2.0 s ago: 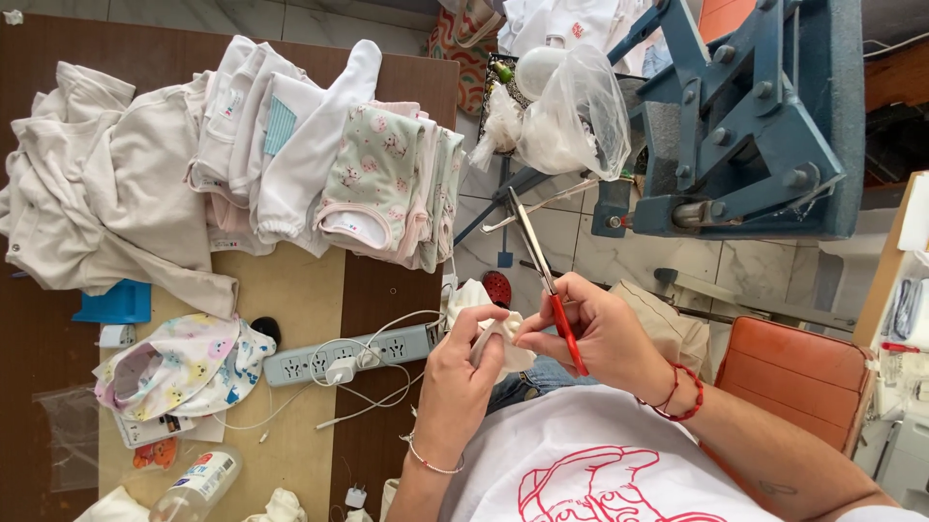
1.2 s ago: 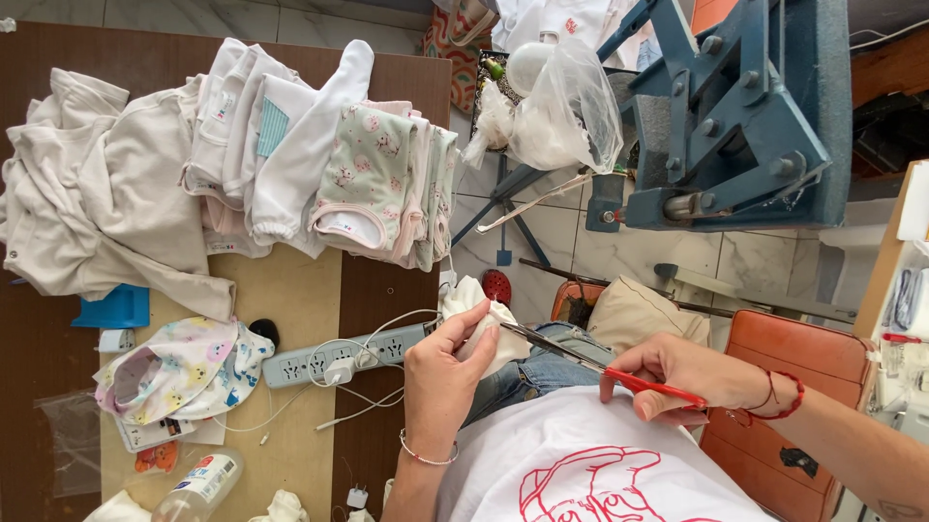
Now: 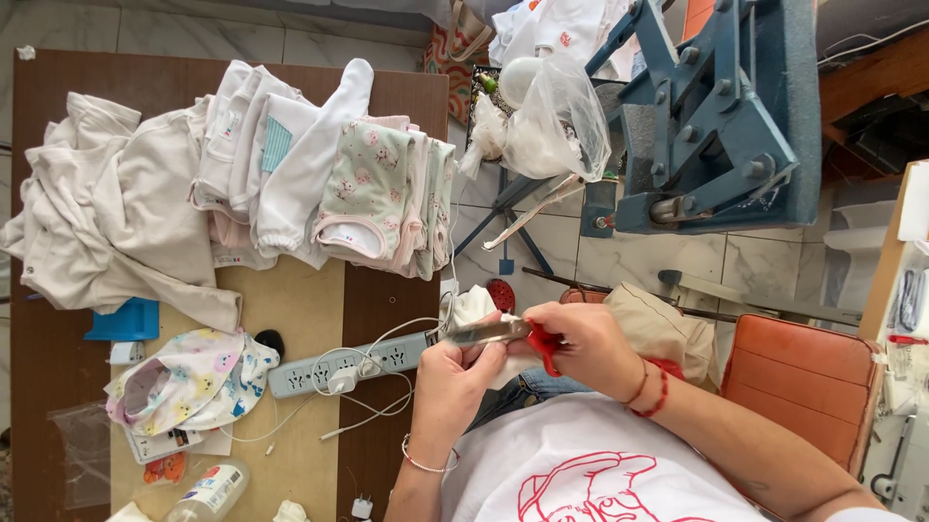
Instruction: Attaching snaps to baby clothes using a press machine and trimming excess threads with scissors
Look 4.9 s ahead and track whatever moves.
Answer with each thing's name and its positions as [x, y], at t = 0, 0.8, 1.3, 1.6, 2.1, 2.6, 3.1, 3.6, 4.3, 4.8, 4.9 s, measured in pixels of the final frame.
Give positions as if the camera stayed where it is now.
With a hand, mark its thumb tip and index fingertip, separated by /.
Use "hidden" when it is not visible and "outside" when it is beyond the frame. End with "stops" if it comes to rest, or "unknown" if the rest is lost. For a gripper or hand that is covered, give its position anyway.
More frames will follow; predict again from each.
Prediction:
red-handled scissors: [520, 332] [521, 276] [544, 279] [564, 288] [571, 276] [556, 256] [582, 244] [545, 252] [530, 255] [573, 273] [541, 296]
small cream baby garment: [482, 322] [462, 364] [475, 310] [472, 306] [463, 292] [489, 287] [488, 294] [488, 323] [489, 342] [486, 304] [487, 315]
left hand: [502, 347]/[502, 317] [408, 394]/[400, 409] [467, 329]/[441, 311] [487, 321]/[478, 290] [520, 316]/[511, 313] [517, 322]/[502, 311] [464, 326]/[474, 330] [458, 321]/[477, 328] [462, 358]/[511, 354] [504, 323]/[493, 302] [506, 327]/[489, 315]
right hand: [517, 355]/[533, 331] [518, 334]/[532, 290] [510, 340]/[537, 314] [521, 358]/[546, 325] [517, 354]/[557, 317] [520, 329]/[537, 308] [536, 299]/[558, 287] [516, 315]/[531, 301] [506, 315]/[527, 304] [520, 327]/[556, 299] [515, 328]/[538, 302]

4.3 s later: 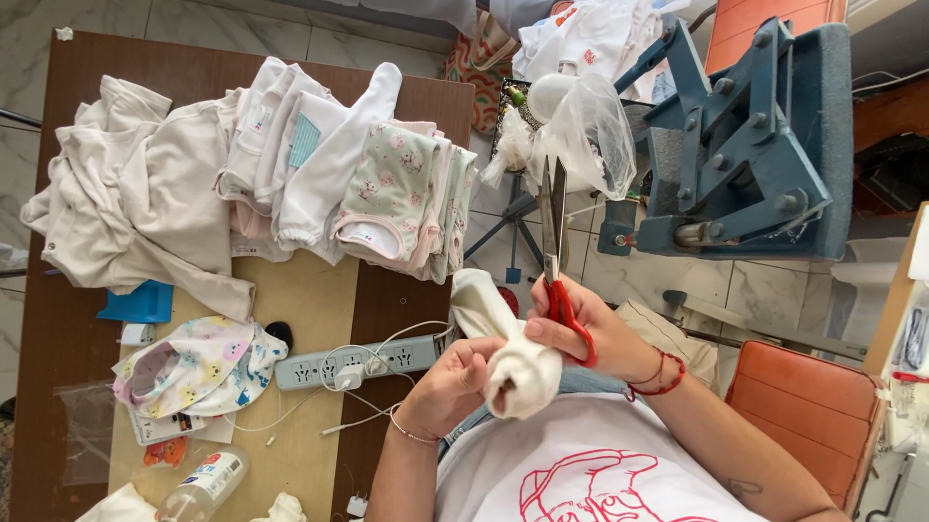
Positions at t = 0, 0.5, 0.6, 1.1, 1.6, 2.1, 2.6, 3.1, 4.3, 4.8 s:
red-handled scissors: [553, 270] [596, 290] [562, 311] [592, 268] [634, 263] [584, 291] [633, 368] [614, 358] [596, 326] [609, 310]
small cream baby garment: [508, 352] [507, 314] [506, 325] [520, 352] [514, 355] [501, 345] [502, 347] [503, 351] [516, 316] [511, 325]
left hand: [483, 366]/[527, 365] [523, 335]/[512, 313] [524, 338]/[506, 325] [530, 351]/[504, 335] [521, 356]/[531, 345] [531, 363]/[540, 370] [516, 347]/[528, 362] [520, 344]/[531, 366] [526, 360]/[496, 287] [520, 361]/[490, 296]
right hand: [526, 327]/[547, 317] [540, 340]/[578, 315] [534, 340]/[558, 316] [553, 334]/[591, 309] [589, 328]/[627, 306] [589, 321]/[590, 296] [658, 425]/[659, 400] [648, 390]/[615, 363] [558, 364]/[589, 329] [591, 369]/[610, 317]

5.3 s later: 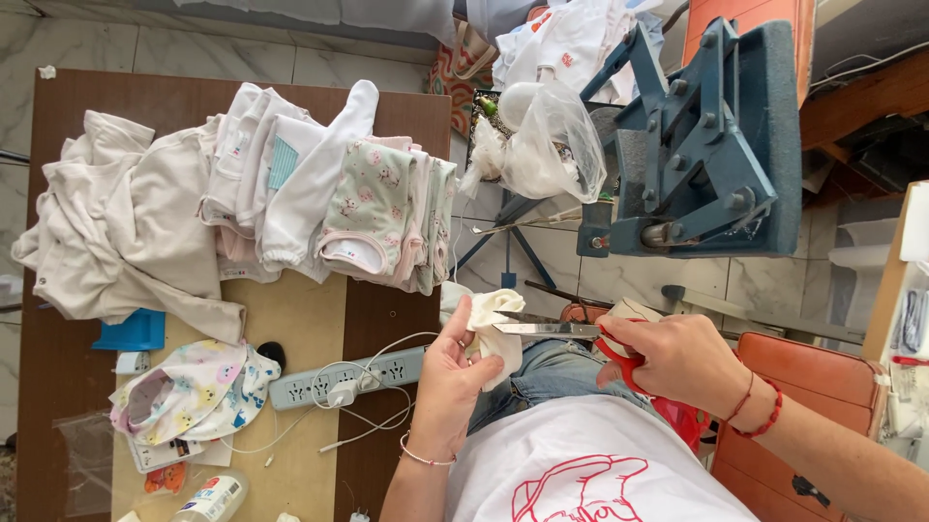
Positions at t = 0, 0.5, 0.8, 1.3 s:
red-handled scissors: [592, 332] [600, 317] [541, 301] [580, 311]
left hand: [504, 360]/[468, 299] [505, 362]/[463, 298] [512, 361]/[486, 304] [503, 344]/[499, 348]
right hand: [634, 351]/[609, 329] [597, 354]/[603, 330] [526, 346]/[541, 315] [542, 354]/[576, 342]

